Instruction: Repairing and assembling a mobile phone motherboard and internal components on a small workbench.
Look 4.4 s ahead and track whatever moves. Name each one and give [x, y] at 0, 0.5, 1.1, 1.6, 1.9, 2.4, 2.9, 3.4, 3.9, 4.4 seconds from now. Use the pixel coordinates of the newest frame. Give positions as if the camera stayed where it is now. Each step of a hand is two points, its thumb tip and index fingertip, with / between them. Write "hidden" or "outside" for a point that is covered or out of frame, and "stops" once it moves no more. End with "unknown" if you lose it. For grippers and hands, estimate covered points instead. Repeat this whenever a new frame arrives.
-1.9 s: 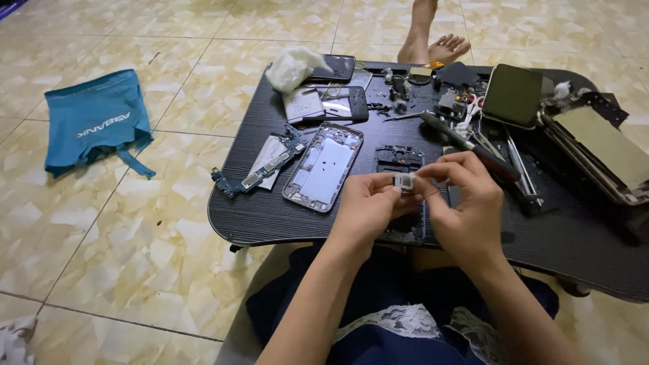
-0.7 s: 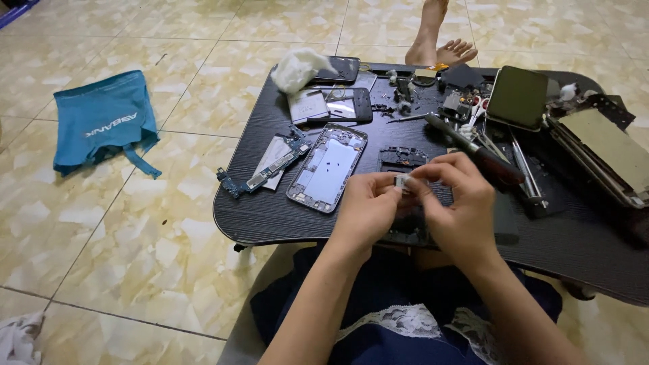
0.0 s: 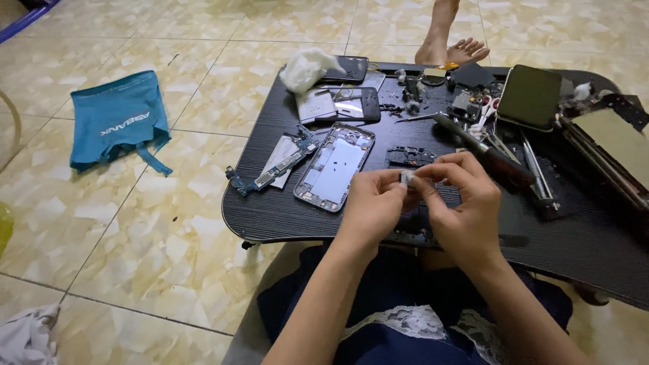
small silver speaker module: [406, 178] [404, 178] [400, 172] [406, 172] [408, 172] [416, 172] [419, 175] [423, 180] [405, 166] [410, 169]
small white cotton wad: [410, 174] [417, 170] [405, 173] [420, 168] [423, 168] [435, 168] [424, 172] [450, 164] [560, 169] [561, 163]
left hand: [406, 185]/[407, 174] [400, 183]/[406, 171] [399, 178]/[402, 167] [406, 177]/[406, 164] [405, 177]/[407, 166] [414, 178]/[415, 164] [418, 184]/[422, 173] [420, 186]/[427, 173] [394, 174]/[401, 159] [396, 179]/[403, 164]
right hand: [415, 176]/[417, 176] [421, 171]/[424, 170] [406, 174]/[412, 173] [422, 168]/[426, 168] [427, 168]/[428, 169] [435, 169]/[439, 168] [423, 177]/[428, 174] [450, 164]/[453, 165] [567, 175]/[574, 152] [585, 182]/[573, 162]

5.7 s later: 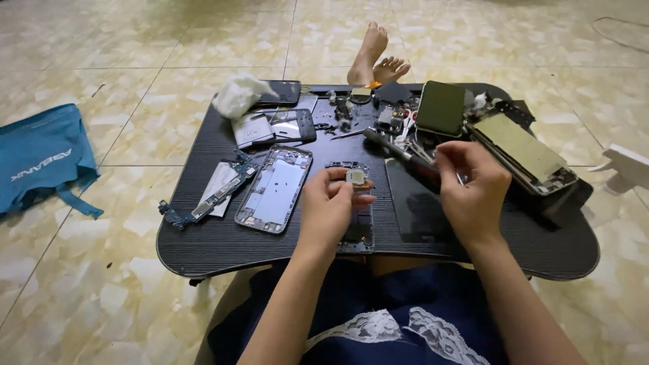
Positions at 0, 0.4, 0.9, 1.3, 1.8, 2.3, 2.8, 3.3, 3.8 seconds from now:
small silver speaker module: [356, 177] [363, 181] [361, 191] [364, 194] [364, 196] [371, 190] [381, 183] stops
dark phone mid-frame: [352, 208] [352, 208] [352, 208] [352, 207] [353, 208] [350, 205] [353, 216] [367, 219] [369, 225]
left hand: [345, 184]/[347, 171] [354, 189]/[350, 172] [330, 178]/[325, 161] [343, 184]/[337, 163] [342, 186]/[335, 166] [343, 181]/[337, 178] [344, 182]/[340, 178] [356, 185]/[340, 155] [358, 193]/[353, 167]
right hand: [440, 156]/[437, 150] [364, 191]/[362, 168] [352, 204]/[357, 183] [359, 207]/[364, 185] [359, 209]/[363, 188] [364, 203]/[372, 181] [372, 196]/[379, 174] stops

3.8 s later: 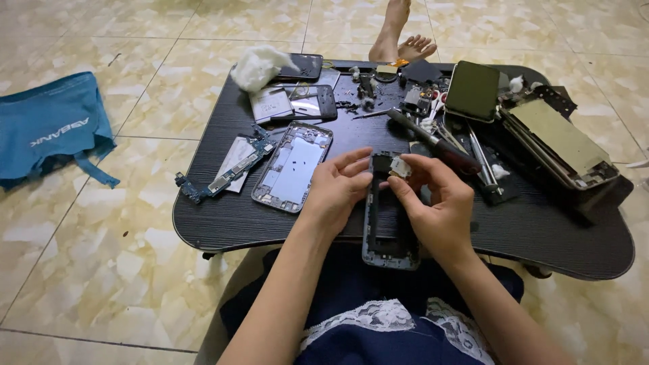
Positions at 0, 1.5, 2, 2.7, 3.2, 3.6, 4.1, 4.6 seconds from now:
small silver speaker module: [401, 167] [380, 165] stops
left hand: [374, 177]/[370, 149] [375, 180]/[367, 154] [373, 179]/[366, 154] [371, 170]/[366, 153] [371, 170]/[365, 154] [370, 170]/[363, 155] [372, 170]/[365, 154] [355, 162]/[364, 155]
right hand: [388, 179]/[401, 156] [375, 179]/[380, 154] [384, 174]/[390, 156] [383, 171]/[389, 157] [399, 165]/[410, 138] [396, 165]/[409, 140] [387, 173]/[407, 147] [386, 171]/[406, 147]

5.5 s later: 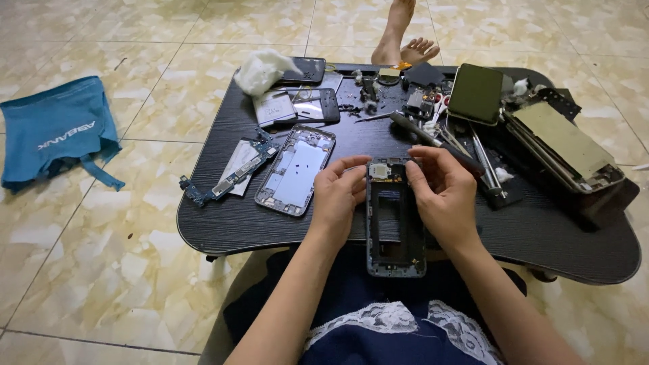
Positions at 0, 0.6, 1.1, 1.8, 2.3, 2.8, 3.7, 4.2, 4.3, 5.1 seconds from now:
small silver speaker module: [379, 170] [381, 173] [384, 177] [377, 171] [378, 172] [374, 175] [371, 180] [377, 179] [374, 180] [369, 181]
left hand: [363, 166]/[371, 157] [377, 171]/[368, 159] [377, 175]/[368, 164] [374, 173]/[364, 163] [372, 171]/[362, 161] [371, 173]/[360, 166] [373, 183]/[355, 166] [375, 188]/[371, 182] [373, 194]/[366, 182] [373, 196]/[357, 182]
right hand: [409, 163]/[409, 151] [407, 165]/[406, 154] [395, 171]/[399, 159] [381, 181]/[382, 169] [379, 183]/[390, 167] [378, 185]/[386, 175] [378, 188]/[383, 182] [379, 188]/[381, 182] [378, 188]/[382, 182] [380, 186]/[377, 178]

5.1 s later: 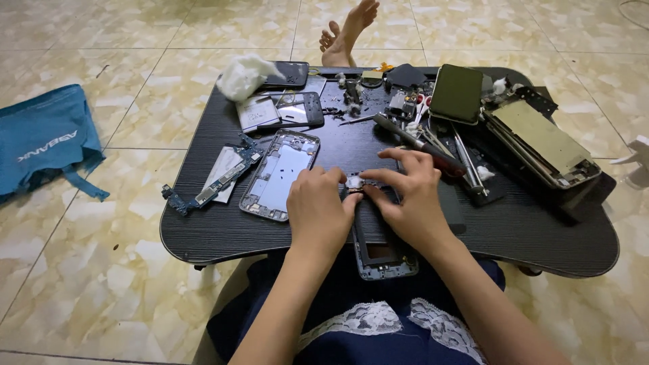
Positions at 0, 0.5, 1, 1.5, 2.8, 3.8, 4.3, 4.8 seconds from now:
small silver speaker module: [354, 182] [355, 182] [360, 181] [356, 180] hidden [364, 173] stops
dark phone mid-frame: [379, 225] [381, 224] [383, 223] [383, 223] [375, 211] stops
left hand: [358, 197]/[342, 184] [358, 199]/[342, 193] [359, 194]/[355, 186] [359, 194]/[356, 188] [359, 175]/[356, 161] [365, 177]/[363, 161] stops
right hand: [364, 188]/[361, 179] [366, 188]/[363, 177] [365, 187]/[367, 184] [368, 186]/[360, 181] [393, 169]/[391, 163] [385, 169]/[391, 178] stops

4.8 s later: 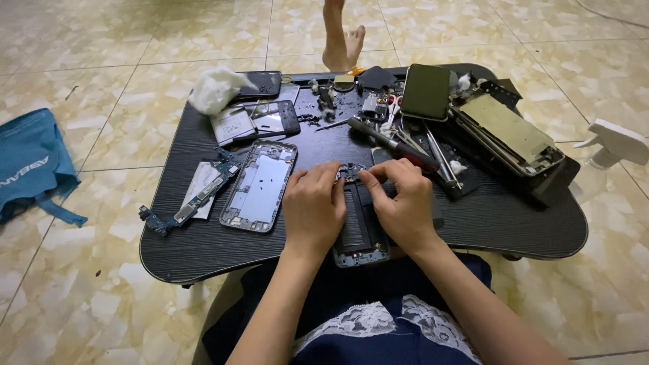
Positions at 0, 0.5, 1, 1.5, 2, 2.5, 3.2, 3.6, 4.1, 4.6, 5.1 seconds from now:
left hand: [341, 179]/[340, 162] [335, 175]/[329, 161] [332, 174]/[327, 161] [333, 190]/[316, 141] [339, 188]/[331, 170] [338, 180]/[335, 168] [341, 193]/[338, 174] [340, 192]/[336, 173] [340, 191]/[337, 174] [341, 191]/[337, 173] [332, 177]/[329, 169]
right hand: [363, 171]/[366, 180] [353, 180]/[351, 171] [344, 185]/[332, 167] [344, 185]/[330, 170] [352, 180]/[344, 170] [351, 181]/[342, 171] [345, 188]/[331, 172] [347, 184]/[335, 175] [349, 182]/[337, 177] stops

